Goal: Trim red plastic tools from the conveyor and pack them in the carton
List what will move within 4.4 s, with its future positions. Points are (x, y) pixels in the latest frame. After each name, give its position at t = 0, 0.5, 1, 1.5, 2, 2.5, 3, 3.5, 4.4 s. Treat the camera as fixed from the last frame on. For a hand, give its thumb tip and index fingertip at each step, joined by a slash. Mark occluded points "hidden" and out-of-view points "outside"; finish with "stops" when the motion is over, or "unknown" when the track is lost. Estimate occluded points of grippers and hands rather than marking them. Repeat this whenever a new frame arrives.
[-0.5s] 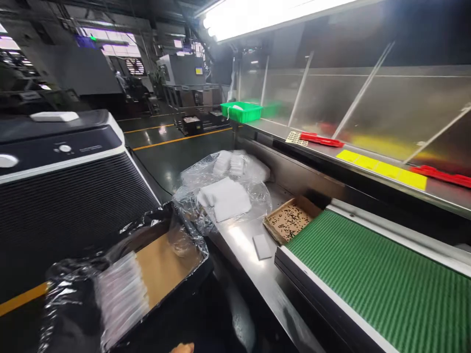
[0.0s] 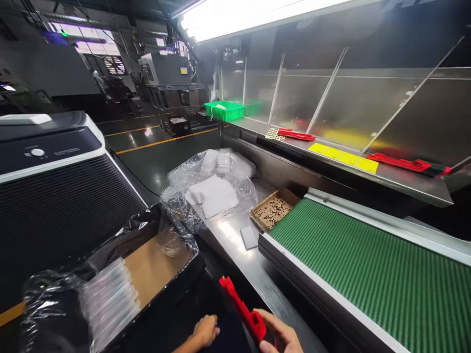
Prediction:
red and black plastic tool: hidden (267, 299) (265, 291) (261, 296) (270, 284) (265, 289) (261, 292) (253, 290) (226, 249)

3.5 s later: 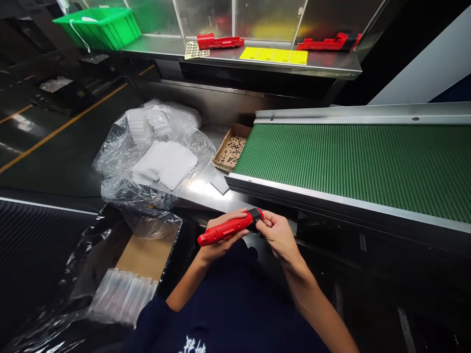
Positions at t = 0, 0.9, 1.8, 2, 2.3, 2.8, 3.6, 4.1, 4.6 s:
red and black plastic tool: (230, 227) (193, 211) (189, 177) (186, 176) (180, 177) (179, 193) (172, 199) (170, 194) (171, 201)
left hand: (248, 232)/(247, 217) (205, 215)/(204, 204) (198, 181)/(200, 177) (191, 176)/(195, 172) (184, 176)/(188, 172) (190, 199)/(192, 188) (190, 201)/(188, 189) (176, 198)/(181, 188) (183, 206)/(185, 195)
right hand: (253, 222)/(256, 228) (213, 208)/(224, 214) (215, 171)/(221, 187) (222, 153)/(225, 157) (211, 160)/(213, 161) (199, 194)/(196, 193) (205, 199)/(206, 191) (210, 193)/(208, 194) (188, 201)/(195, 184)

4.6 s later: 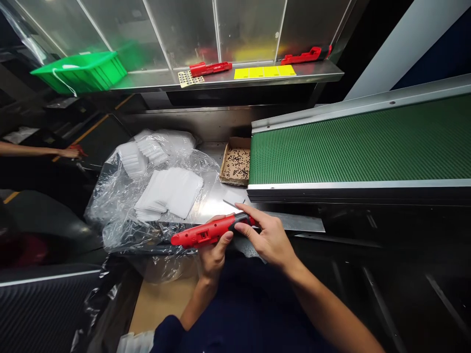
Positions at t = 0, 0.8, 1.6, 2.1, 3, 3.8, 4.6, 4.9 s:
red and black plastic tool: (213, 229) (215, 228) (218, 216) (218, 215) (235, 236) (141, 263) (172, 223) (220, 224)
small white sponge pad: (234, 198) (234, 198) (234, 198) (234, 198) (234, 198) (234, 198) (242, 221) (259, 209)
left hand: (228, 231)/(221, 219) (233, 230)/(229, 218) (227, 230)/(226, 220) (222, 225)/(226, 209) (254, 235)/(240, 218) (128, 271)/(141, 235) (168, 224)/(172, 208) (211, 220)/(214, 205)
right hand: (236, 225)/(233, 204) (244, 214)/(234, 215) (237, 223)/(234, 233) (234, 231)/(231, 222) (259, 230)/(249, 214) (200, 221)/(199, 207) (238, 214)/(233, 210) (265, 229)/(253, 212)

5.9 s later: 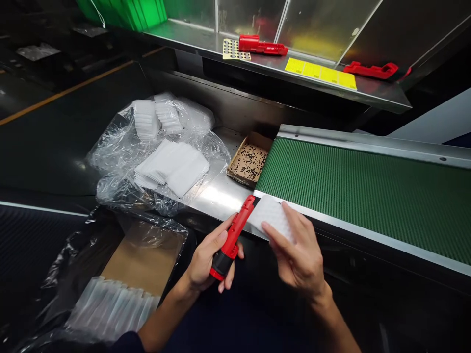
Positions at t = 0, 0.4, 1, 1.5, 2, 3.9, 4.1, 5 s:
red and black plastic tool: (233, 238) (227, 248) (217, 248) (182, 239) (209, 222) (247, 237) (252, 244) (235, 241)
small white sponge pad: (272, 220) (261, 213) (232, 237) (230, 206) (234, 200) stops
white foam sleeve: hidden hidden hidden hidden hidden (210, 245) (211, 241) (220, 254)
left hand: (226, 232)/(235, 212) (226, 234)/(239, 217) (216, 234)/(229, 216) (176, 233)/(187, 213) (208, 239)/(206, 213) (205, 209)/(197, 219) (194, 207)/(186, 216) (224, 245)/(214, 249)
right hand: (275, 241)/(262, 225) (266, 235)/(250, 218) (246, 249)/(228, 236) (229, 213)/(228, 204) (219, 221)/(215, 216) (236, 255)/(234, 233) (239, 252)/(237, 242) (217, 253)/(225, 254)

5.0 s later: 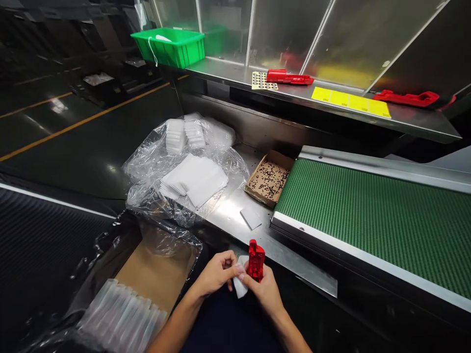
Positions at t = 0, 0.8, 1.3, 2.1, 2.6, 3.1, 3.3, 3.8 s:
red and black plastic tool: (255, 265) (246, 268) (253, 284) (252, 280) (250, 283) hidden hidden hidden
white foam sleeve: (240, 277) (241, 240) (250, 248) (249, 270) (249, 279) (260, 310) (271, 321) outside
left hand: (245, 268)/(233, 270) (231, 243)/(235, 242) (242, 271)/(245, 270) (246, 271)/(243, 275) (246, 301)/(249, 299) (248, 284)/(249, 292) (268, 319)/(260, 303) outside/(191, 347)
right hand: (237, 276)/(244, 277) (246, 271)/(239, 260) (253, 264)/(242, 272) (254, 285)/(256, 316) (252, 295)/(258, 331) unknown

